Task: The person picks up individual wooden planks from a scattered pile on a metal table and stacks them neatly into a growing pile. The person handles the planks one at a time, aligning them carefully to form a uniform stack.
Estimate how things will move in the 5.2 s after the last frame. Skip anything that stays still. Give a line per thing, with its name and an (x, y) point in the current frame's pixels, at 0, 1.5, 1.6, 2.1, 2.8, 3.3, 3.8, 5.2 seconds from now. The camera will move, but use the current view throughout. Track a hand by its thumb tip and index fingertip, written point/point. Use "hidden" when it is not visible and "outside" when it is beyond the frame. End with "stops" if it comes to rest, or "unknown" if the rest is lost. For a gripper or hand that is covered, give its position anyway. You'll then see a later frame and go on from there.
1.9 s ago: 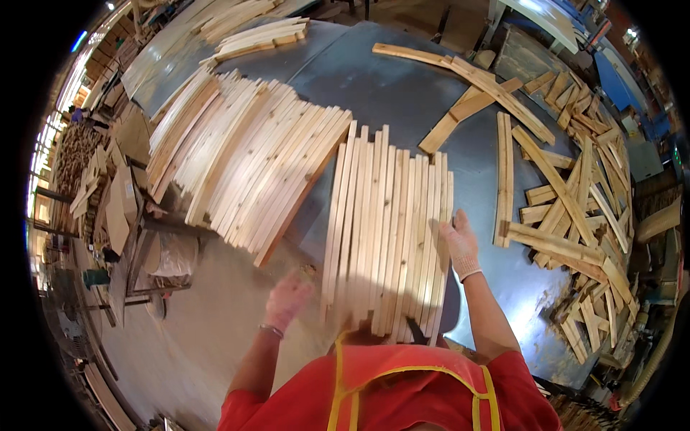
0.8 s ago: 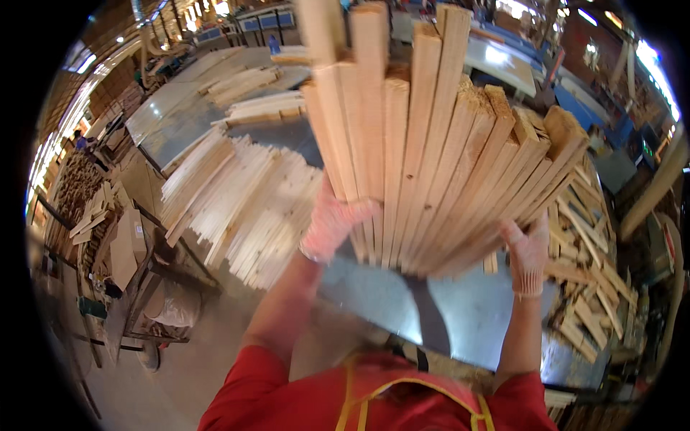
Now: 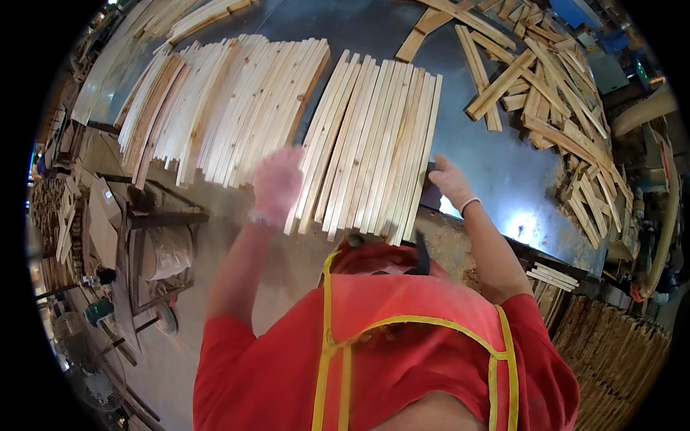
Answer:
bundle of pale wooden planks: (367, 149) (349, 137) (356, 130) (331, 131) (327, 128) (254, 116) (257, 123) (266, 113)
small bunch of wooden planks: hidden (404, 129) (399, 130) (397, 115) (235, 107) (172, 116) (172, 117) (172, 92)
left hand: (296, 165)/(299, 155) (394, 210)/(373, 186) (393, 194)/(373, 170) (401, 131)/(385, 118) (241, 136)/(231, 121) (183, 186)/(168, 180) (180, 195)/(193, 194) (167, 135)/(165, 138)
right hand: (427, 176)/(430, 156) (465, 51)/(465, 46) (415, 60)/(417, 53) (439, 111)/(435, 109) (369, 162)/(381, 155) (264, 123)/(283, 117) (451, 150)/(460, 128) (287, 115)/(309, 106)

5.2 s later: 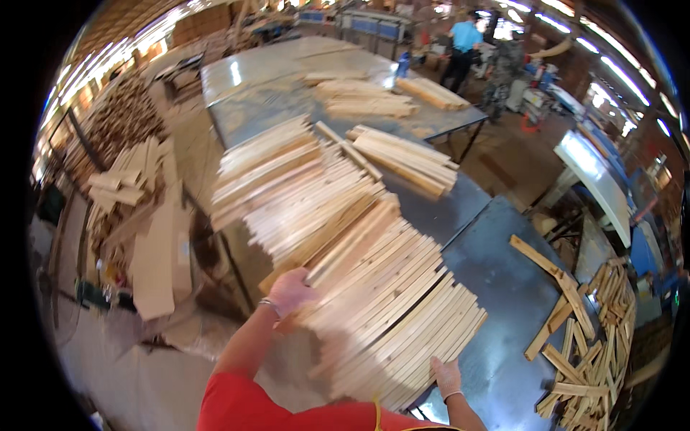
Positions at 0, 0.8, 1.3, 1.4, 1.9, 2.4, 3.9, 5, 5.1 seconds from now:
tan wooden plank: hidden hidden hidden hidden hidden (557, 376) (511, 410) (544, 412) (543, 411)
left hand: (319, 293)/(310, 285) (313, 283)/(305, 246) (324, 283)/(307, 263) (337, 289)/(324, 273) (325, 279)/(308, 255) (368, 353)/(353, 325) (462, 423)/(465, 415) (512, 422)/(509, 415) (513, 423)/(510, 416)
right hand: (433, 360)/(449, 355) (426, 351)/(443, 342) (428, 358)/(438, 344) (431, 359)/(444, 348) (428, 364)/(434, 351) (493, 376)/(505, 365) (469, 416)/(470, 405) (564, 430)/(556, 425) outside/(553, 428)

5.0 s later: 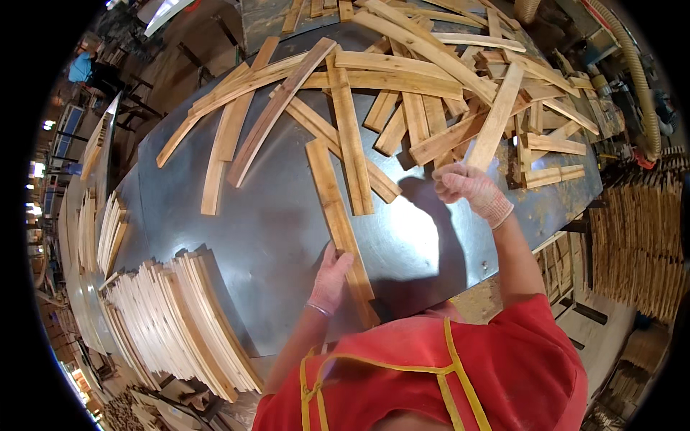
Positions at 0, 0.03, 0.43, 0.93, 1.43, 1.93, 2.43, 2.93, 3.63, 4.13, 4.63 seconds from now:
tan wooden plank: (340, 226) (333, 229) (241, 289) (221, 327) hidden hidden hidden hidden hidden hidden hidden
golden wooden plank: (348, 129) (348, 129) (348, 129) (353, 141) (308, 190) (302, 195) (282, 260) (234, 315) hidden hidden hidden
pale wooden plank: (496, 116) (491, 114) (483, 134) (483, 134) (483, 134) (473, 143) (274, 286) (234, 321) hidden hidden hidden
yellow-brown wooden plank: hidden hidden hidden hidden hidden (472, 84) (472, 84) (363, 133) (317, 253) (248, 298) (227, 320)
reddish-brown wooden plank: hidden hidden hidden hidden hidden hidden (452, 139) (452, 139) (455, 128) (331, 249) (225, 305)
left hand: (347, 259)/(346, 245) (351, 257)/(348, 244) (272, 311)/(262, 302) (250, 341)/(230, 331) (302, 308)/(275, 288) (293, 278)/(280, 258) (305, 327)/(291, 317) (261, 353)/(236, 349) (315, 300)/(291, 280) (275, 328)/(243, 319) (245, 345)/(233, 335)
right hand: (438, 180)/(428, 177) (441, 182)/(432, 181) (496, 139)/(501, 129) (357, 222)/(361, 202) (329, 264)/(336, 226) (455, 163)/(453, 163) (312, 338)/(305, 328) (335, 199)/(336, 173) (423, 147)/(409, 133) (290, 217)/(299, 193) (240, 322)/(242, 317)

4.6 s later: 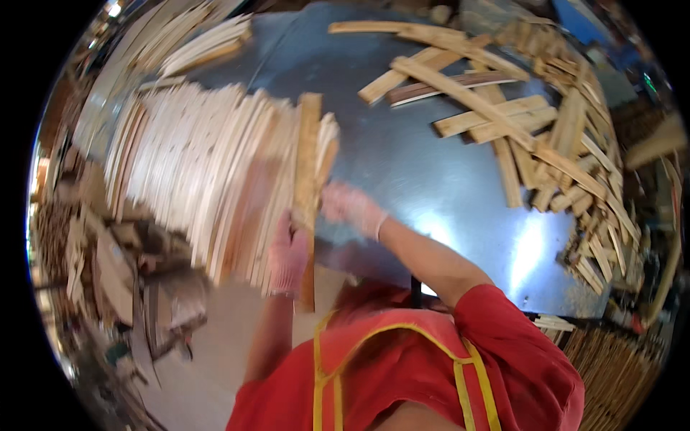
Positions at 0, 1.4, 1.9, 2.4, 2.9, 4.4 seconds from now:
yellow-brown wooden plank: (306, 194) (369, 201) (341, 199) (340, 193) (243, 190) hidden
reddish-brown wooden plank: (323, 178) (307, 231) hidden hidden hidden hidden
left hand: (300, 232)/(289, 215) (355, 253)/(332, 226) (320, 254)/(309, 235) (315, 252)/(315, 229) (235, 242)/(228, 220) (375, 243)/(358, 211)
right hand: (318, 206)/(317, 204) (356, 217)/(360, 206) (324, 225)/(328, 209) (328, 225)/(328, 213) (444, 124)/(449, 99) (420, 158)/(419, 138)

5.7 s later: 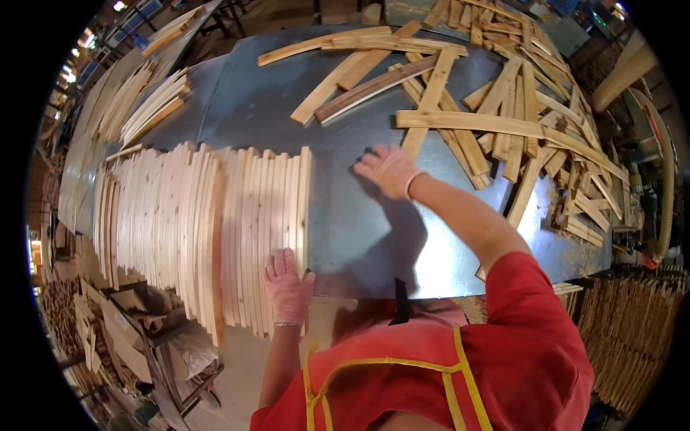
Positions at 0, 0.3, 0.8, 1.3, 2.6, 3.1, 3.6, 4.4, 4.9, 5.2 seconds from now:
light wooden plank: (469, 123) (469, 123) (434, 151) (300, 210) hidden hidden hidden hidden hidden hidden
golden wooden plank: hidden (563, 136) (563, 136) (406, 137) hidden hidden hidden hidden hidden hidden
light knotted wooden plank: (429, 102) (429, 102) (429, 102) (429, 102) (380, 188) (328, 217) (322, 213) hidden hidden hidden
tan wooden plank: hidden hidden hidden hidden (472, 161) (443, 200) (331, 213) hidden hidden hidden
light wooden plank: hidden hidden hidden hidden hidden (530, 130) (530, 130) (379, 195) (332, 228) (332, 234)
tan wooden plank: hidden hidden hidden hidden hidden hidden hidden (505, 194) (488, 185) (395, 208)
left hand: (311, 273)/(288, 248) (357, 256)/(337, 225) (382, 210)/(370, 198) (315, 268)/(296, 243) (365, 258)/(341, 226) (318, 296)/(305, 272) (333, 270)/(317, 242) (393, 236)/(370, 207) (330, 286)/(319, 259) (381, 281)/(359, 256)
right hand: (376, 184)/(360, 171) (367, 206)/(356, 202) (399, 196)/(395, 182) (443, 161)/(446, 145) (492, 146)/(517, 145) (441, 173)/(462, 150) (342, 230)/(349, 196) (515, 142)/(532, 136) (477, 180)/(506, 161) (392, 188)/(418, 161)

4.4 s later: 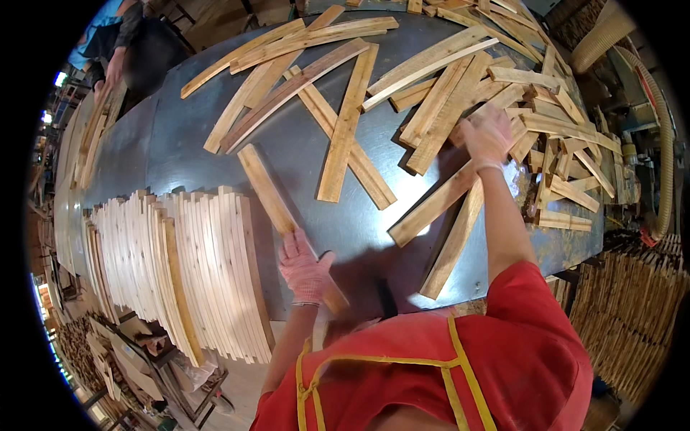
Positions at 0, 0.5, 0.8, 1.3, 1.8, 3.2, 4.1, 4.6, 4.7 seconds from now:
light wooden plank: (289, 226) (258, 260) (258, 267) hidden hidden hidden hidden hidden hidden
tan wooden plank: (453, 192) (424, 189) (307, 237) (259, 261) (263, 271) hidden hidden hidden hidden
pale wooden plank: hidden hidden (474, 150) (395, 160) (369, 211) (277, 269) hidden hidden hidden
dark bark-faced wooden plank: (455, 237) (455, 237) (455, 237) (455, 237) (399, 241) (338, 225) (334, 256) hidden hidden
golden knotted wooden plank: (348, 122) (348, 122) (348, 122) (348, 122) (348, 122) (348, 122) (354, 231) hidden hidden
left hand: (326, 255)/(295, 230) (276, 308)/(258, 287) (309, 308)/(290, 283) (290, 297)/(266, 274) (344, 281)/(333, 256) (334, 297)/(323, 278) (299, 302)/(284, 287) (315, 296)/(294, 275) (327, 292)/(307, 269)
right hand: (461, 126)/(485, 115) (408, 185)/(446, 155) (298, 218)/(332, 176) (409, 173)/(404, 142) (407, 205)/(412, 181) (348, 198)/(355, 178) (345, 291)/(357, 254) (424, 159)/(440, 157) (424, 158)/(433, 153)

